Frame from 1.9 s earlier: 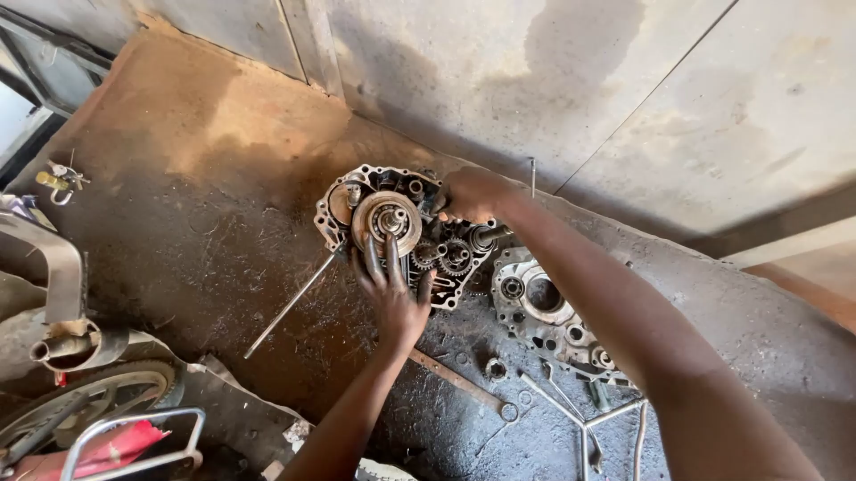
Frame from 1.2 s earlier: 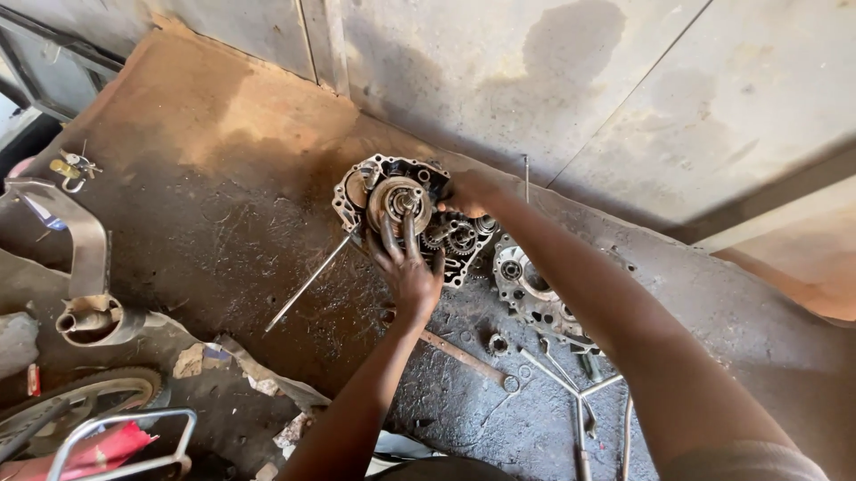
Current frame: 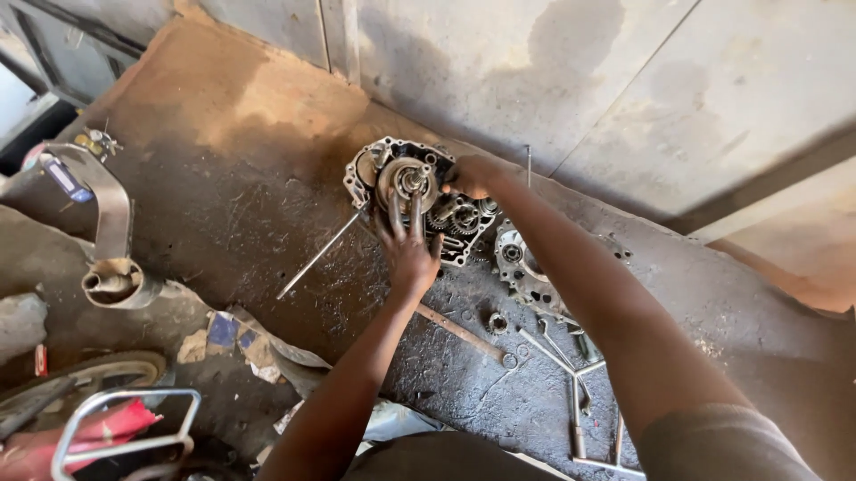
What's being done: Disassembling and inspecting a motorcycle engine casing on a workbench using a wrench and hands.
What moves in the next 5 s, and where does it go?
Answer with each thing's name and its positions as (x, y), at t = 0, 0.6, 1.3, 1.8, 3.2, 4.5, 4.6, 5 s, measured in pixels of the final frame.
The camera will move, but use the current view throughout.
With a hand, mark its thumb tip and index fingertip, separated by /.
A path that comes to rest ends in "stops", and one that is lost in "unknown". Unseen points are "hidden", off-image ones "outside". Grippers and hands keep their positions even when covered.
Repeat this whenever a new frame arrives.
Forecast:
left hand: (439, 235)/(417, 195) (432, 241)/(416, 198) (440, 225)/(442, 206) (449, 223)/(445, 202) (453, 214)/(456, 166) (441, 220)/(413, 156) stops
right hand: (440, 195)/(445, 188) (448, 185)/(447, 179) (461, 206)/(457, 202) (482, 219)/(485, 218) (451, 230)/(453, 206) (434, 197)/(446, 194) (436, 193)/(447, 190) (443, 193)/(444, 187)

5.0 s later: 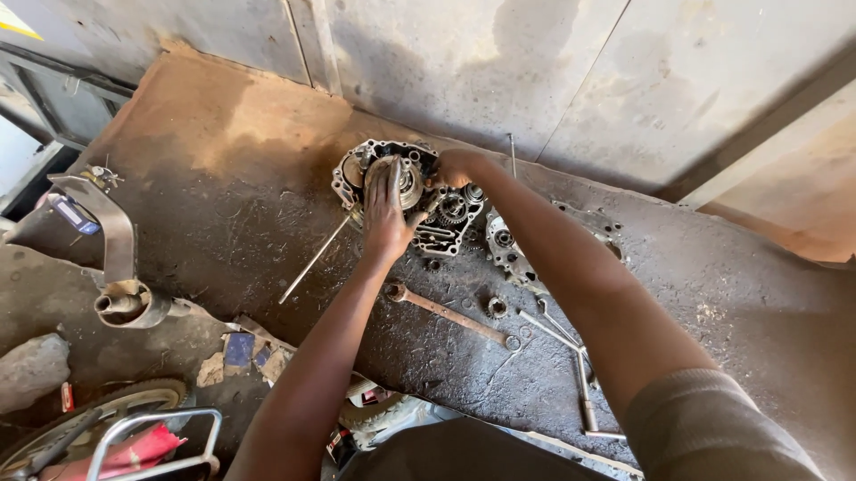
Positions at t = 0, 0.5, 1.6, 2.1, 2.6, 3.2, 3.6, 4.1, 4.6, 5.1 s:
right hand: (434, 190)/(435, 184) (435, 190)/(436, 188) (447, 188)/(449, 187) (444, 189)/(445, 185) (432, 152)/(437, 148) (443, 195)/(440, 190) (441, 192)/(458, 185) (437, 203)/(442, 196) (433, 194)/(437, 193) (463, 208)/(466, 210)

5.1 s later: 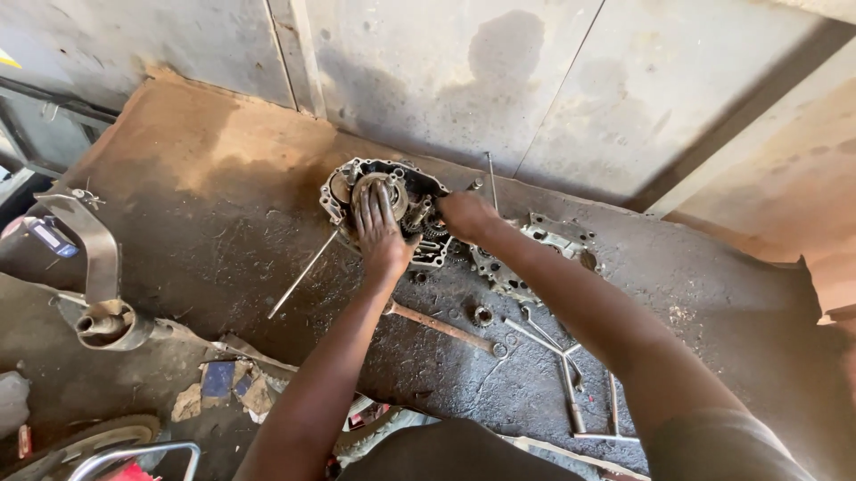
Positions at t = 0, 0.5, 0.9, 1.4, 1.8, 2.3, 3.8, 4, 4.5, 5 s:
left hand: (422, 239)/(380, 185) (418, 238)/(377, 186) (420, 240)/(379, 188) (417, 240)/(397, 189) stops
right hand: (445, 221)/(448, 223) (446, 224)/(448, 225) (437, 190)/(435, 185) (425, 198)/(426, 193) (433, 202)/(433, 200) (419, 204)/(413, 202) (422, 203)/(424, 200) (419, 206)/(420, 204) stops

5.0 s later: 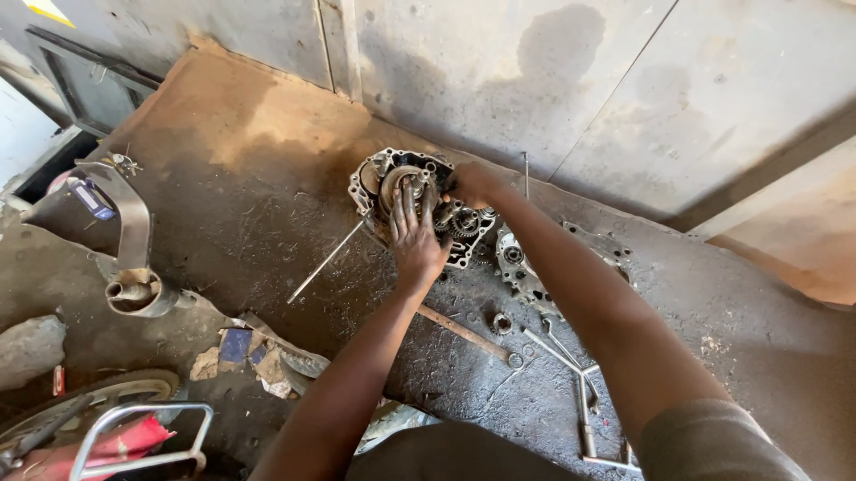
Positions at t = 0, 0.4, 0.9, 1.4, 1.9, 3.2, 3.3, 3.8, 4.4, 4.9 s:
left hand: (451, 239)/(427, 187) (449, 235)/(426, 186) (447, 237)/(427, 187) (464, 208)/(458, 192) (465, 216)/(469, 200) (461, 217)/(462, 202) (469, 222)/(463, 203) (463, 198)/(465, 184) (424, 213)/(377, 164) (430, 226)/(380, 170)
right hand: (443, 200)/(445, 196) (454, 201)/(453, 198) (438, 176)/(439, 168) (479, 227)/(474, 216) (475, 221)/(474, 220) (472, 223)/(470, 218) (470, 222)/(469, 218) (471, 227)/(473, 220) (440, 176)/(434, 165) (435, 184)/(439, 183)

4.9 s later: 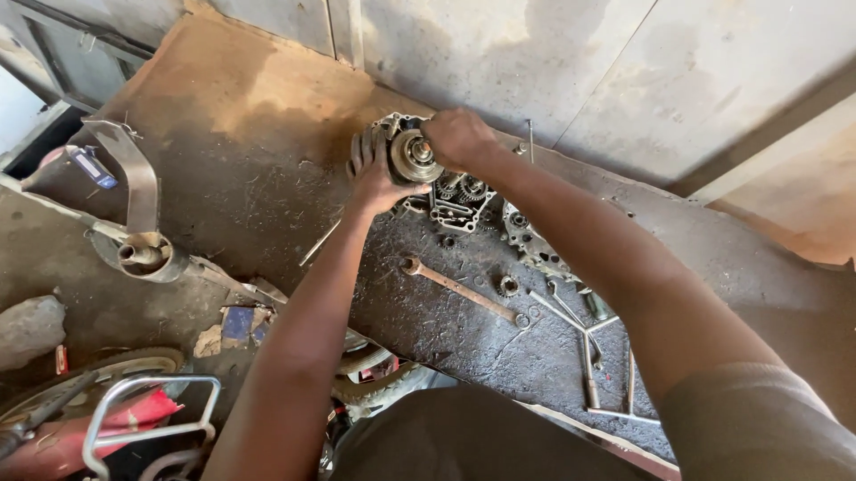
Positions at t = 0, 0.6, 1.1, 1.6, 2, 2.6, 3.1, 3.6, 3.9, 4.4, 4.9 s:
left hand: (433, 189)/(383, 134) (424, 202)/(377, 145) (395, 187)/(381, 178) (387, 189)/(377, 181) (376, 194)/(363, 188) (360, 188)/(356, 185) (360, 189)/(354, 186) (362, 189)/(361, 187) stops
right hand: (438, 148)/(442, 147) (438, 149)/(437, 150) (436, 152)/(431, 149) (442, 141)/(452, 126) (580, 272)/(581, 259) (534, 296)/(537, 287) (547, 282)/(551, 270) (533, 266)/(551, 230) (523, 273)/(534, 229) (524, 270)/(533, 232) (529, 263)/(526, 221)

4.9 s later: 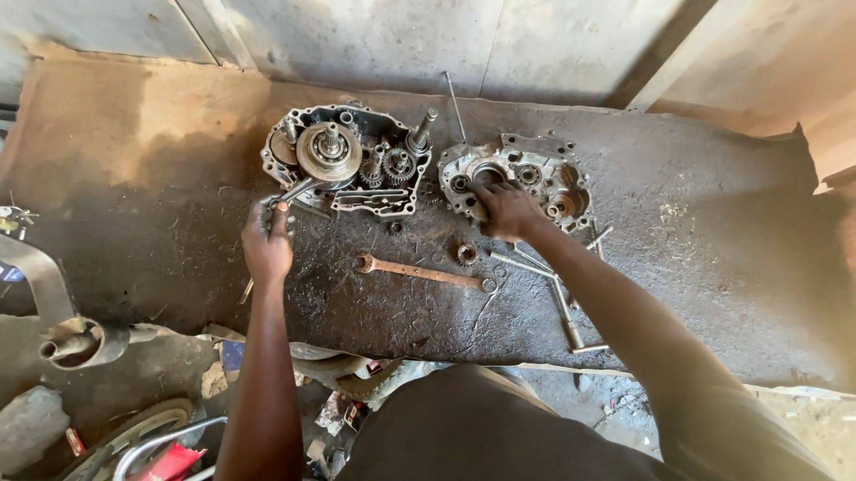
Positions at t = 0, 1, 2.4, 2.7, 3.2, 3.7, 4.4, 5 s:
silver crankcase half with bearings and a large round bore: (515, 184) (594, 147) (350, 111) (395, 77) (394, 84) (346, 140) (350, 142) (352, 133)
left hand: (282, 206)/(282, 203) (318, 175)/(293, 163) (278, 157)/(270, 191) (374, 136)/(303, 128) (194, 47)/(241, 19) (207, 130)/(239, 131) (219, 131)/(231, 132) (218, 104)/(245, 115)
right hand: (479, 229)/(465, 187) (629, 172)/(612, 115) (440, 138)/(439, 124) (492, 101)/(455, 86) (483, 103)/(442, 88) (445, 92)/(437, 106) (481, 95)/(438, 116) (472, 81)/(437, 108)

